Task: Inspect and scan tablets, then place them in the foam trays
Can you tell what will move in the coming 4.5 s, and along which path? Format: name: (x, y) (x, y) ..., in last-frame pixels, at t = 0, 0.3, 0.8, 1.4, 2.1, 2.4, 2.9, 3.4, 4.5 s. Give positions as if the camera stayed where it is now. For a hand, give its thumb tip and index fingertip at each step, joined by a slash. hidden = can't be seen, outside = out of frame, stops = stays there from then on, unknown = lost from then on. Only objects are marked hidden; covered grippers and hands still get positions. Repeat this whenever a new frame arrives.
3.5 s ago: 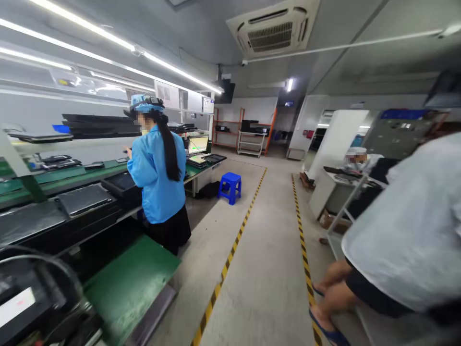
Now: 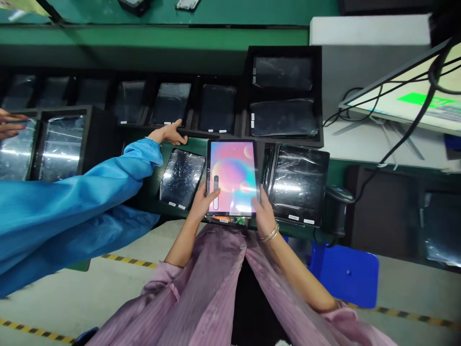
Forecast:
tablet with colorful wallpaper: (233, 178) (239, 157) (241, 177) (243, 176) (234, 185) (236, 187) (254, 194) (320, 194) (326, 191)
handheld barcode scanner: (339, 204) (339, 204) (339, 204) (339, 204) (339, 204) (339, 204) (339, 204) (339, 204) (421, 302)
left hand: (220, 188)/(215, 175) (218, 184)/(212, 163) (219, 194)/(215, 180) (222, 188)/(218, 169) (222, 196)/(214, 181) (219, 193)/(211, 181) (231, 203)/(224, 179) (300, 202)/(281, 182) (315, 224)/(289, 191)
right hand: (252, 196)/(260, 184) (263, 201)/(275, 178) (256, 215)/(265, 196) (262, 207)/(272, 189) (253, 206)/(259, 191) (252, 201)/(256, 191) (284, 220)/(291, 198) (357, 214)/(345, 193) (441, 308)/(419, 257)

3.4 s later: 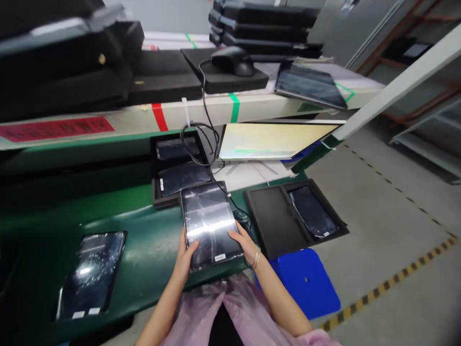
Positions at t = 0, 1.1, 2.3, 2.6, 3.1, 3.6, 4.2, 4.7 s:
tablet with colorful wallpaper: (210, 224) (208, 221) (208, 215) (208, 214) (209, 222) stops
handheld barcode scanner: (243, 221) (262, 282) (262, 296) (249, 276) (278, 262) (261, 252) (267, 253) (265, 257)
left hand: (197, 239)/(187, 226) (206, 253)/(185, 233) (197, 235)/(194, 235) (200, 235)/(196, 233) (199, 247)/(194, 241) (195, 242)/(189, 237) stops
right hand: (228, 230)/(227, 216) (260, 280)/(259, 246) (257, 296)/(252, 260) (242, 275)/(241, 247) (275, 251)/(263, 246) (264, 251)/(249, 245) (270, 253)/(257, 249) (268, 257)/(254, 250)

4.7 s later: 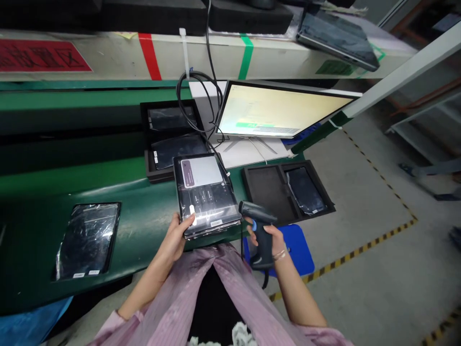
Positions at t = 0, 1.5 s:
handheld barcode scanner: (261, 228) (243, 206)
right hand: (264, 228)/(251, 222) (245, 213)/(254, 197)

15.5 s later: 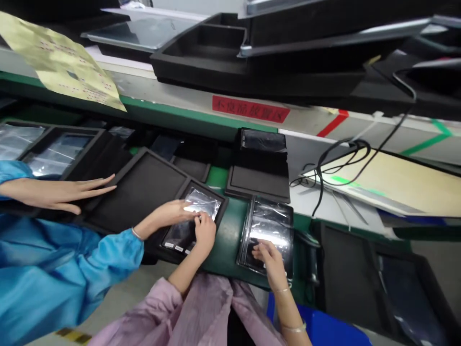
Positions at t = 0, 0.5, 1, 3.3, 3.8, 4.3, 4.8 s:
black two-slot foam tray: (155, 204) (170, 216) (179, 222) (270, 210) (206, 184) (245, 181) (268, 177)
film-wrapped tablet with blue screen: (193, 219) (195, 224) (204, 227) hidden (274, 180) hidden hidden
left hand: (211, 224)/(210, 220) (170, 243)/(169, 238) (184, 227)/(179, 235) (218, 149)/(221, 156) unknown
right hand: (257, 243)/(256, 241) (208, 245)/(213, 238) (226, 256)/(228, 237) (318, 267)/(316, 255) (255, 212)/(253, 206) unknown

